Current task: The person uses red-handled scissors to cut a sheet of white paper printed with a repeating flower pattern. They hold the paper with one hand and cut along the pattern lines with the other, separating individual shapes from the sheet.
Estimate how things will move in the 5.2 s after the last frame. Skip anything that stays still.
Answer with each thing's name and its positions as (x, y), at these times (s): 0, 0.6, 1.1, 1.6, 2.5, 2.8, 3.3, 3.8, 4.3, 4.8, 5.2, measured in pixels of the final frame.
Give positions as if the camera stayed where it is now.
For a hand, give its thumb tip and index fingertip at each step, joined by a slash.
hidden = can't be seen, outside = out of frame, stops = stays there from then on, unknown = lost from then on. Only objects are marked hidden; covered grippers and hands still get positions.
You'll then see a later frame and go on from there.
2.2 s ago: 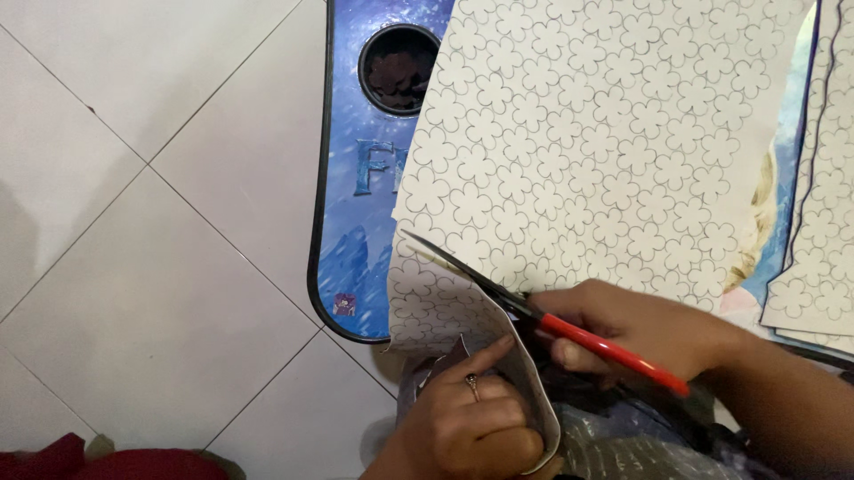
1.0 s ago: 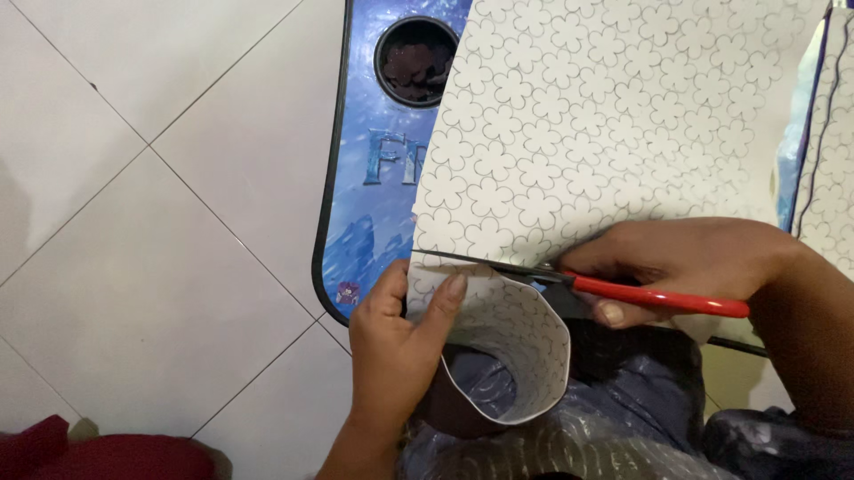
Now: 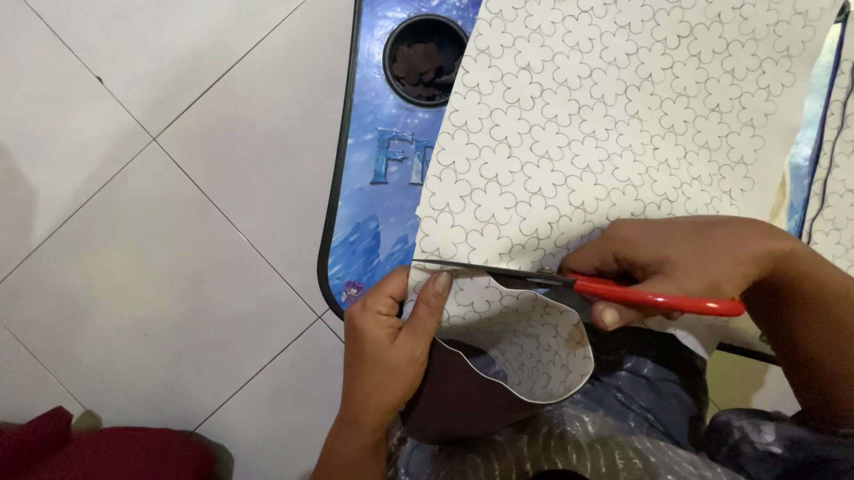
red-handled scissors: (574, 284) (551, 310) (548, 330) (544, 325) (551, 305) (553, 293) (546, 306) (587, 361) (597, 378) (663, 392) (663, 412)
large flower-patterned sheet: (621, 127) (622, 140) (624, 150) (622, 151) (626, 134) (625, 126) (614, 142) (610, 133) (638, 144) (648, 141) (650, 140)
wide flower-patterned piece: (534, 347) (544, 377) (548, 392) (550, 394) (552, 390) (549, 389) (513, 419) (251, 310) (398, 389) (472, 328) (484, 355)
left hand: (443, 275)/(444, 274) (451, 291)/(450, 296) (456, 291)/(454, 296) (459, 296)/(454, 301) (448, 298)/(442, 321) (440, 296)/(438, 320) (401, 305)/(395, 334) (284, 266)/(299, 261) (370, 290)/(380, 264) (454, 190)/(405, 171) (417, 208)/(380, 199)
right hand: (591, 323)/(611, 324) (560, 345)/(567, 342) (551, 360)/(564, 365) (541, 356)/(541, 359) (550, 350)/(590, 340) (557, 343)/(584, 326) (571, 350)/(584, 299) (615, 375)/(617, 342) (618, 379)/(622, 352) (687, 386)/(701, 366) (686, 395)/(705, 381)

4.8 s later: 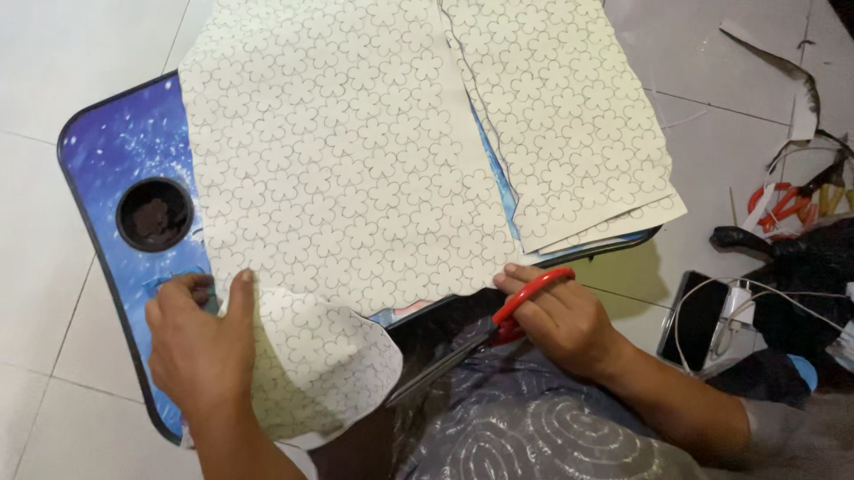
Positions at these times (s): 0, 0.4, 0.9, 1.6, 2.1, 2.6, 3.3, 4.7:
red-handled scissors: (496, 329) (507, 345) (536, 375) (587, 312) (563, 304) (582, 309) (543, 281) (513, 237)
large flower-patterned sheet: (340, 160) (336, 162) (351, 207) (390, 278) (383, 246) (401, 261) (456, 227) (456, 227)
wide flower-patterned piece: (320, 373) (357, 387) (384, 433) (364, 131) (329, 120) (329, 120) (329, 120) (308, 132)
left hand: (245, 276)/(200, 284) (232, 305)/(208, 314) (239, 395)/(223, 401) (117, 99)/(137, 143) (248, 271)/(188, 258) (282, 319)/(252, 308) (356, 400)/(334, 383) (197, 194)/(208, 192)
right hand: (516, 311)/(507, 291) (525, 318)/(516, 301) (558, 375)/(540, 343) (562, 325)/(570, 306) (538, 315)/(554, 304) (563, 321)/(576, 308) (538, 315)/(511, 303) (493, 279)/(486, 231)

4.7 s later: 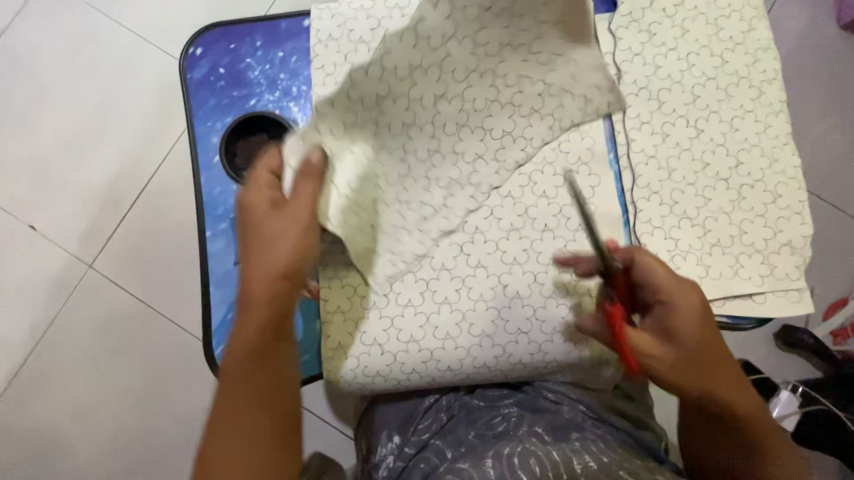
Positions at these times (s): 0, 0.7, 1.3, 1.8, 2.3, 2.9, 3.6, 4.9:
red-handled scissors: (610, 287) (596, 405) (597, 403) (577, 406) (522, 387) (521, 392) (521, 394) (504, 388)
wide flower-patterned piece: (447, 120) (440, 204) (436, 208) (434, 224) (424, 216) (430, 215) (434, 216) (436, 225)
left hand: (316, 151)/(319, 149) (340, 312)/(272, 278) (477, 330)/(413, 265) (444, 339)/(363, 261) (424, 338)/(342, 243) (422, 344)/(342, 247) (420, 343)/(344, 251) (425, 345)/(339, 262)
right hand: (574, 322)/(579, 271) (584, 451)/(564, 401) (598, 442)/(561, 410) (595, 447)/(552, 418) (522, 435)/(507, 408) (517, 435)/(523, 412) (510, 428)/(533, 410) (495, 410)/(519, 417)

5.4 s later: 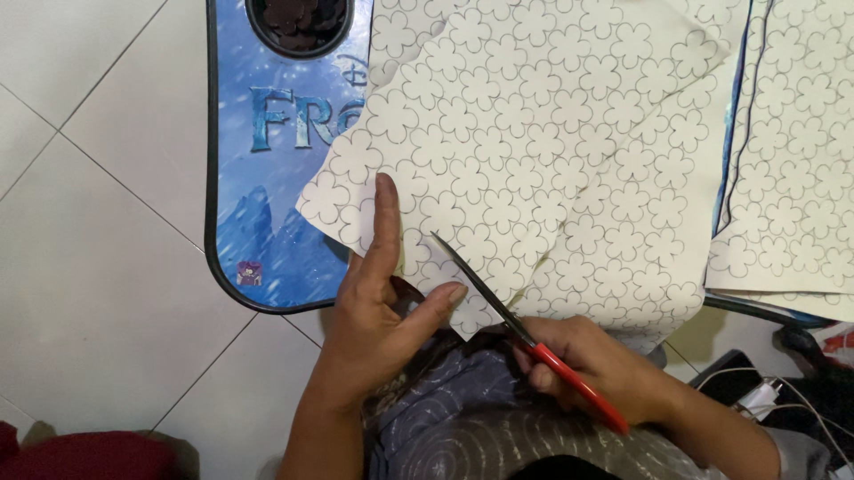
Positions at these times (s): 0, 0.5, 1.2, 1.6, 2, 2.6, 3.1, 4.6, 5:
red-handled scissors: (534, 345) (535, 342) (532, 337) (530, 340) (528, 340) (529, 333) (513, 321) (501, 306) (499, 302)
wide flower-patterned piece: (507, 147) (506, 150) (530, 155) (526, 157) (527, 158) (525, 147) (537, 131) (537, 128) (543, 126)
left hand: (463, 291)/(379, 174) (443, 274)/(373, 173) (459, 295)/(386, 172) (456, 295)/(384, 172) (456, 294)/(378, 172) (413, 267)/(341, 180) (419, 253)/(361, 184) (432, 265)/(373, 189) (437, 276)/(383, 198)
right hand: (528, 373)/(544, 375) (527, 374)/(536, 363) (533, 367)/(539, 361) (526, 369)/(533, 366) (522, 370)/(527, 365) (522, 369)/(539, 353) (504, 353)/(503, 346) (497, 337)/(511, 338) (495, 332)/(496, 320)

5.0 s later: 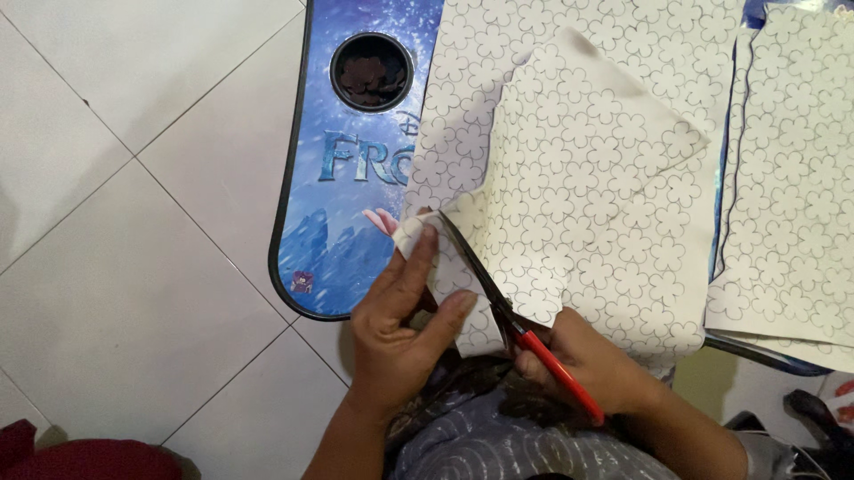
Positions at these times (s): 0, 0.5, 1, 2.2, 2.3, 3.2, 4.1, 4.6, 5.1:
red-handled scissors: (520, 333) (526, 331) (520, 330) (519, 325) (519, 323) (604, 328) (714, 118) outside (668, 424)
wide flower-patterned piece: (567, 180) (576, 178) (568, 171) (570, 170) (571, 170) (552, 178) (540, 179) (644, 188) (641, 195)
narrow flower-patterned strip: (451, 280) (463, 285) (460, 282) (469, 294) (469, 294) (417, 162) stops
left hand: (472, 299)/(433, 228) (482, 310)/(445, 237) (480, 305)/(440, 235) (490, 319)/(456, 250) (488, 317)/(455, 247) (416, 148)/(386, 72) (429, 223)/(360, 160) (459, 230)/(431, 170) (567, 306)/(522, 236)
right hand: (517, 360)/(516, 351) (524, 361)/(519, 347) (516, 359)/(522, 351) (514, 353)/(487, 305) (513, 349)/(484, 309) (566, 352)/(601, 332) (695, 138)/(718, 125) outside/(845, 220) (689, 455)/(633, 430)

